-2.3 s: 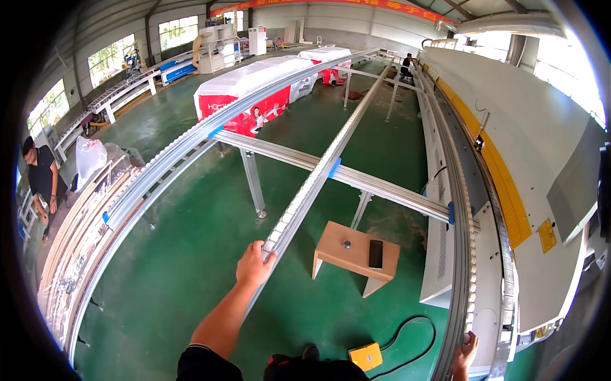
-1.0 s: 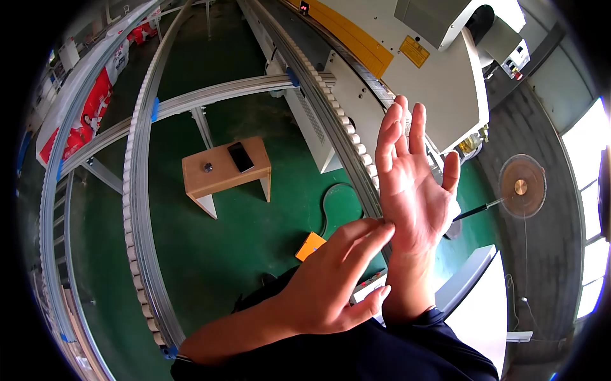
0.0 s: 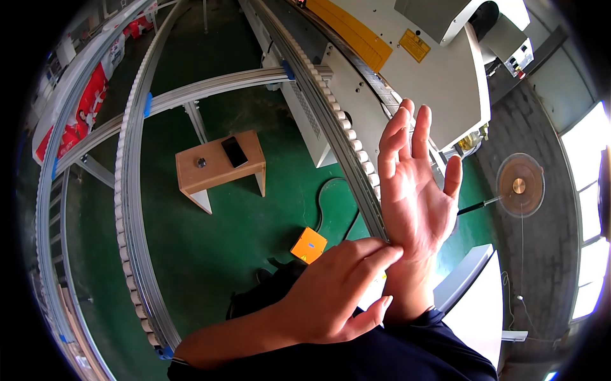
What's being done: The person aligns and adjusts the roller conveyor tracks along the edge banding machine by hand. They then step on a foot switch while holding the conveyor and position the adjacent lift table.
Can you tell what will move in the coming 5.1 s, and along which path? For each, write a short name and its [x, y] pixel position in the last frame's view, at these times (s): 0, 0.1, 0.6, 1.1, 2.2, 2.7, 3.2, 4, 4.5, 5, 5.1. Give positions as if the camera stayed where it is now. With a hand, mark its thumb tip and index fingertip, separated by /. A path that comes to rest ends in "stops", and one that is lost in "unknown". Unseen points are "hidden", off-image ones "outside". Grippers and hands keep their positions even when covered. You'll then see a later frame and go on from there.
left hand: [387, 302]/[398, 248] [388, 298]/[398, 245] [388, 300]/[397, 244] [381, 301]/[395, 249] [378, 312]/[383, 261] [383, 312]/[394, 261] [388, 309]/[398, 262] [388, 305]/[394, 258] [385, 303]/[392, 250] [382, 294]/[391, 240] [384, 292]/[390, 238]

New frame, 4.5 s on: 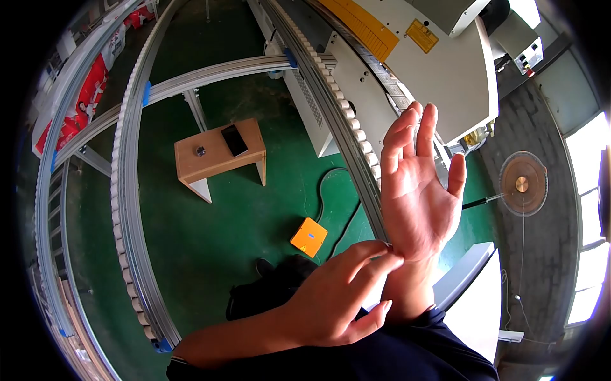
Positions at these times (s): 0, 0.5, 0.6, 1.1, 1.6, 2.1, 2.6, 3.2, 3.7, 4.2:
left hand: [386, 305]/[396, 251] [384, 295]/[396, 239] [386, 293]/[395, 237] [381, 289]/[387, 227] [381, 294]/[388, 234] [378, 298]/[392, 242] [380, 293]/[383, 233] [376, 296]/[380, 244] [267, 273]/[260, 271] [167, 277]/[157, 266]
right hand: [458, 154]/[434, 104] [449, 146]/[425, 101] [448, 145]/[422, 100] [443, 144]/[417, 100] [448, 148]/[421, 107] [449, 150]/[422, 109] unknown

